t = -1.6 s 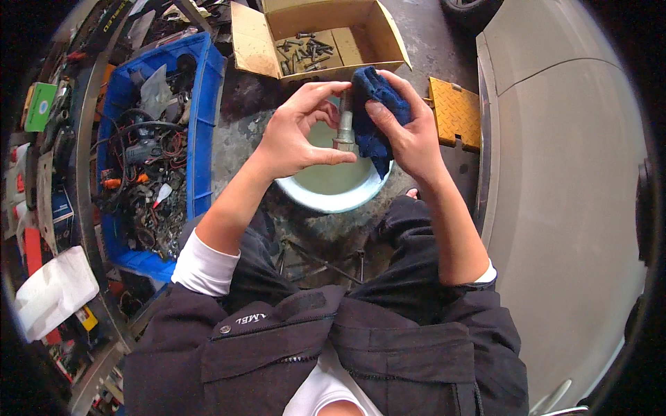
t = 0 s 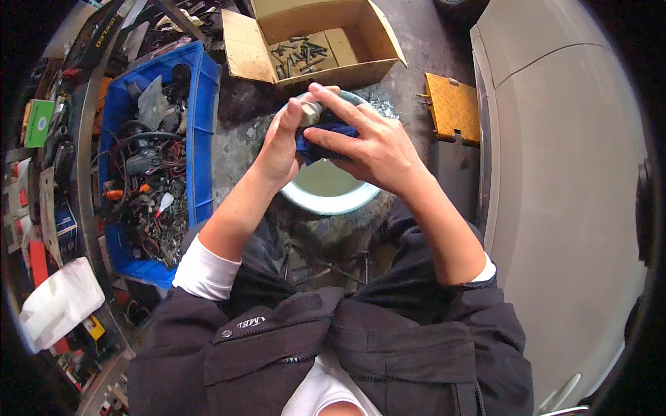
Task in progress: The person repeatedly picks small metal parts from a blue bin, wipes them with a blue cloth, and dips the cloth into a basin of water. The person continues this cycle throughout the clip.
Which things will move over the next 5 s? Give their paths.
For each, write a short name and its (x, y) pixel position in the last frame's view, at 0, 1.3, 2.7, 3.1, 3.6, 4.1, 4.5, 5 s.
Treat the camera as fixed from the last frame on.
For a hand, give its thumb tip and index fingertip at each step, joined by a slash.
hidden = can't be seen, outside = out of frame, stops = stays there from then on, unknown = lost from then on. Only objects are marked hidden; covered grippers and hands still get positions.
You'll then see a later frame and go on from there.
large silver hex bolt: (310, 114) (319, 109) (320, 110) (320, 115) (307, 113) (315, 102) (325, 111) (318, 109)
dark blue cloth: (327, 142) (361, 135) (371, 126) (361, 117) (350, 109) (356, 112) (353, 118) (350, 119)
left hand: (286, 94)/(331, 86) (327, 149)/(320, 71) (322, 125)/(325, 101) (325, 124)/(328, 100) (313, 118)/(318, 98) (324, 118)/(314, 94) (323, 121)/(323, 102) (317, 114)/(315, 94)
right hand: (337, 154)/(317, 133) (347, 130)/(341, 101) (359, 129)/(351, 101) (350, 123)/(344, 100) (349, 132)/(329, 108) (346, 121)/(336, 96) (345, 118)/(339, 96) (339, 124)/(335, 103)

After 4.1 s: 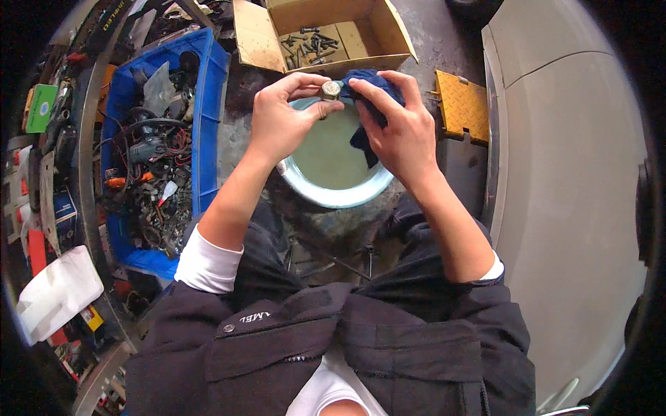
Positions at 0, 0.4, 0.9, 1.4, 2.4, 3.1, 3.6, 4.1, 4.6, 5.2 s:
large silver hex bolt: (329, 92) (339, 102) (331, 99) (321, 92) (326, 98) (329, 91) (328, 121) (336, 107) (342, 107) (338, 99)
dark blue cloth: (371, 104) (369, 109) (366, 111) (363, 108) (387, 90) (367, 108) (379, 100) (382, 99) (374, 105) (369, 107)
left hand: (337, 108)/(328, 84) (337, 111)/(337, 92) (330, 104)/(329, 84) (312, 83)/(315, 71) (325, 102)/(322, 76) (334, 107)/(329, 71) (344, 112)/(347, 82) (335, 111)/(332, 65) (347, 112)/(340, 77) (338, 101)/(332, 73)
right hand: (361, 112)/(351, 86) (360, 109)/(356, 87) (354, 115)/(351, 94) (355, 122)/(345, 103) (376, 107)/(373, 81) (351, 123)/(363, 75) (367, 104)/(382, 68) (373, 95)/(391, 67) (352, 116)/(369, 75) (354, 116)/(364, 82)

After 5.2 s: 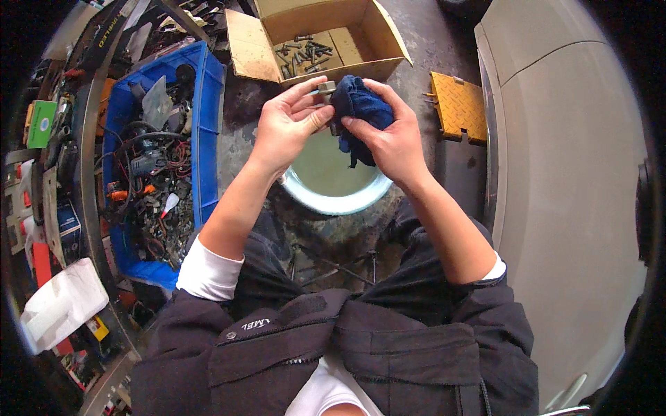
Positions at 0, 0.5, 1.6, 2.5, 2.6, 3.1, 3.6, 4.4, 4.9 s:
large silver hex bolt: (331, 106) (321, 96) (319, 102) (338, 94) (337, 91) (335, 130) (308, 104) (327, 122) (325, 126)
dark blue cloth: (361, 112) (352, 117) (355, 108) (356, 126) (355, 135) (343, 177) (366, 143) (358, 114) (347, 124)
left hand: (330, 108)/(324, 80) (321, 106)/(323, 83) (331, 110)/(327, 87) (332, 112)/(319, 73) (328, 110)/(317, 68) (328, 165)/(348, 96) (330, 133)/(312, 75) (327, 131)/(332, 89) (325, 132)/(329, 91)
right hand: (347, 122)/(356, 88) (354, 133)/(343, 96) (357, 129)/(348, 89) (363, 144)/(344, 114) (355, 153)/(341, 117) (358, 196)/(328, 167) (373, 162)/(353, 126) (357, 140)/(342, 109) (354, 145)/(334, 114)

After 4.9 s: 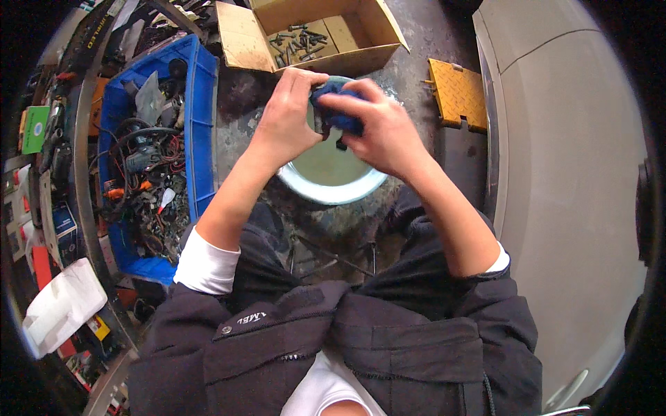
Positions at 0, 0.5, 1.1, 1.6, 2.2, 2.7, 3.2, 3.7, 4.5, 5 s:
large silver hex bolt: (317, 113) (306, 105) (337, 89) (318, 91) (307, 96) (312, 102) (302, 95) (304, 95) (312, 87) (291, 81)
dark blue cloth: (339, 110) (352, 127) (340, 132) (359, 93) (344, 97) (343, 108) (342, 100) (340, 97) (342, 97) (350, 95)
left hand: (317, 120)/(319, 77) (328, 128)/(312, 91) (318, 109)/(325, 85) (323, 105)/(313, 85) (316, 107)/(310, 84) (313, 108)/(312, 91) (317, 92)/(313, 80) (318, 86)/(317, 94) (316, 88)/(321, 102) (278, 70)/(311, 72)
right hand: (347, 132)/(325, 101) (375, 144)/(337, 130) (356, 146)/(315, 98) (364, 109)/(347, 75) (356, 123)/(328, 91) (351, 123)/(330, 96) (350, 119)/(327, 83) (351, 118)/(325, 82) (360, 118)/(326, 78) (363, 109)/(352, 67)

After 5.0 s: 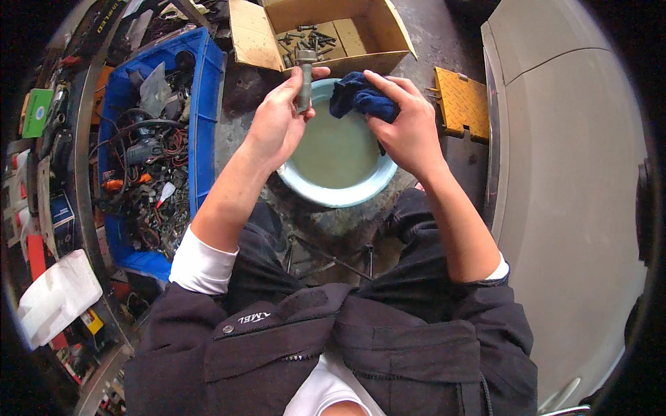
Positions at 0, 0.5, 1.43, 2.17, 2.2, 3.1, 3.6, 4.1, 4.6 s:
large silver hex bolt: (305, 81) (324, 87) (319, 81) (330, 92) (337, 100) (334, 100) (340, 107) (346, 113) (350, 117)
dark blue cloth: (363, 100) (385, 86) (372, 101) (360, 108) (359, 115) (345, 130) (358, 117) (365, 120) (366, 122)
left hand: (294, 69)/(326, 73) (334, 95)/(335, 83) (328, 92)/(320, 66) (342, 111)/(344, 86) (343, 115)/(345, 90) (342, 106)/(336, 93) (350, 116)/(337, 102) (343, 120)/(350, 101) (351, 123)/(354, 104)
right hand: (374, 115)/(367, 73) (386, 99)/(393, 52) (376, 123)/(367, 79) (364, 125)/(361, 89) (364, 128)/(360, 91) (343, 147)/(349, 88) (350, 135)/(360, 101) (362, 132)/(368, 111) (364, 130)/(371, 114)

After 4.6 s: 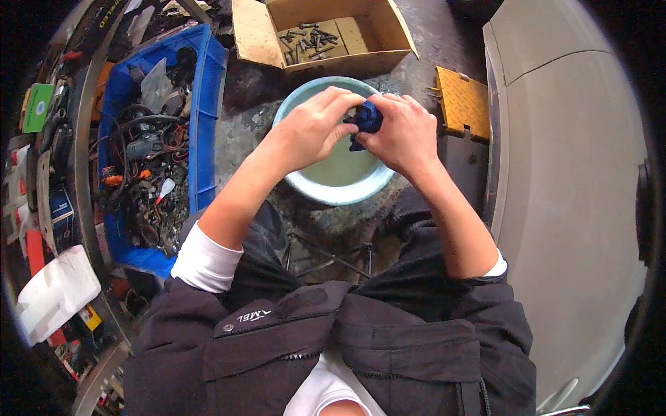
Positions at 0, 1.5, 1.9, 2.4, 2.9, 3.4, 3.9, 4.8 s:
large silver hex bolt: (351, 114) (346, 96) (347, 103) (348, 97) (312, 46) hidden hidden hidden
dark blue cloth: (366, 120) (380, 94) (378, 91) (382, 92) (349, 99) (350, 103) (288, 158) (295, 158)
left hand: (352, 121)/(355, 102) (349, 105)/(344, 90) (348, 116)/(342, 97) (348, 111)/(344, 92) (318, 58)/(299, 33) (290, 107)/(292, 90) (182, 227)/(178, 222) (185, 219)/(173, 212)
right hand: (365, 128)/(372, 112) (369, 96)/(388, 78) (366, 98)/(384, 76) (364, 98)/(384, 82) (340, 105)/(354, 84) (335, 112)/(349, 88) (285, 167)/(287, 138) (297, 166)/(292, 140)

